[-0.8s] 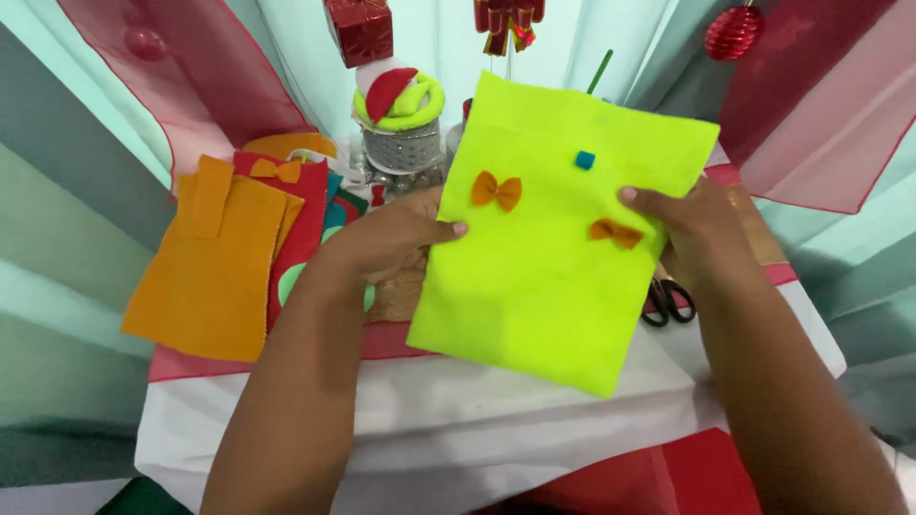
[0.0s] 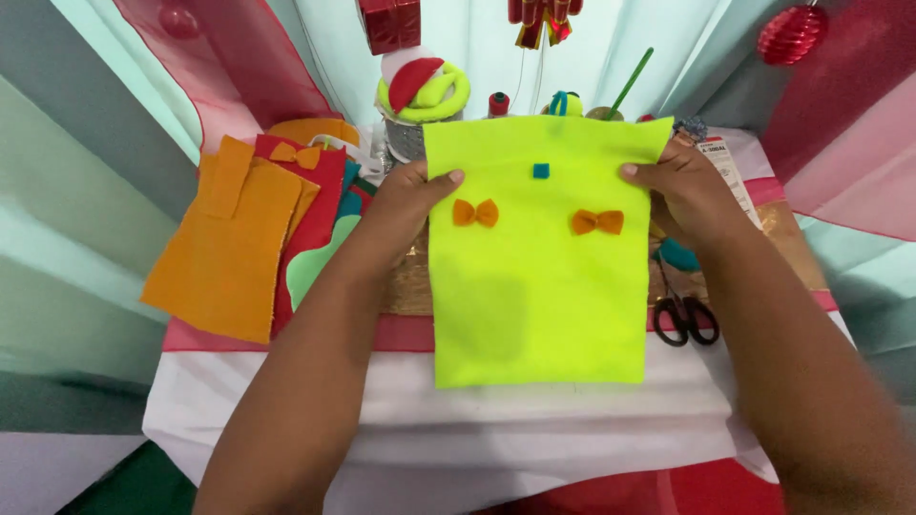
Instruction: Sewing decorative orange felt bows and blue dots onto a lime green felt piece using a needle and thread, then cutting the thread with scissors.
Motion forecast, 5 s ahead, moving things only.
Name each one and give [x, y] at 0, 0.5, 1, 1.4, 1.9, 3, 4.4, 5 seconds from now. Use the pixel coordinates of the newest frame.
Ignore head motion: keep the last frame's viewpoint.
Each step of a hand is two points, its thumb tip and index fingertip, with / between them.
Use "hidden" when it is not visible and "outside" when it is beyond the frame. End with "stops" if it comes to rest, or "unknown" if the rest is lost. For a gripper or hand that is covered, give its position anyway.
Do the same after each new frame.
lime green felt pouch with orange bows: [541, 255] [547, 274] [556, 275] [541, 262] [544, 258] [544, 284] [517, 319] [520, 319]
left hand: [467, 170]/[471, 168] [458, 189]/[472, 170] [463, 192]/[459, 195] [465, 185]/[449, 147] [482, 181]/[473, 167] [493, 226]/[489, 167] [478, 250]/[490, 220] [488, 246]/[500, 227]
right hand: [612, 169]/[604, 146] [634, 181]/[619, 163] [623, 169]/[620, 181] [591, 188]/[605, 143] [611, 165]/[617, 144] [551, 200]/[559, 195] [549, 228]/[542, 219] [531, 238]/[530, 226]

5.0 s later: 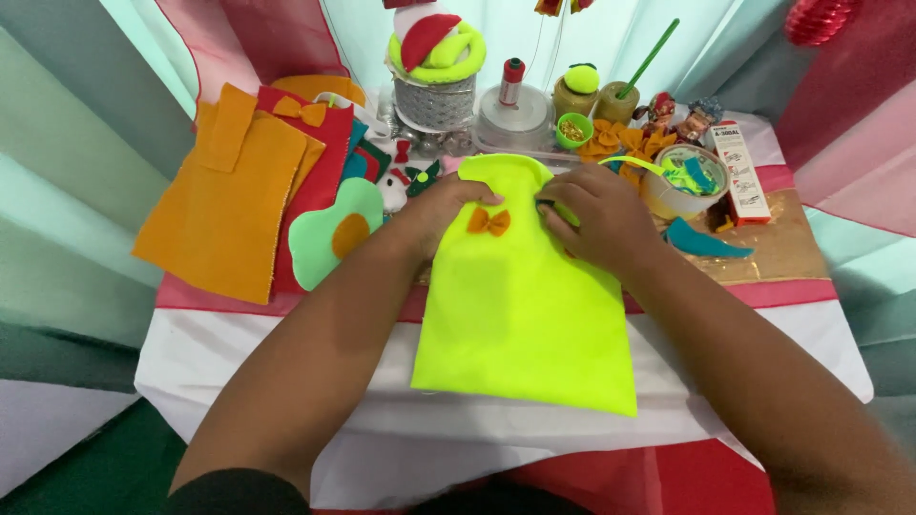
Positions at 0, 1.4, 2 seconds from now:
left hand: [500, 214]/[511, 196] [468, 209]/[499, 176] [478, 209]/[528, 148]
right hand: [542, 208]/[542, 197] [580, 181]/[575, 171] [558, 209]/[551, 191]

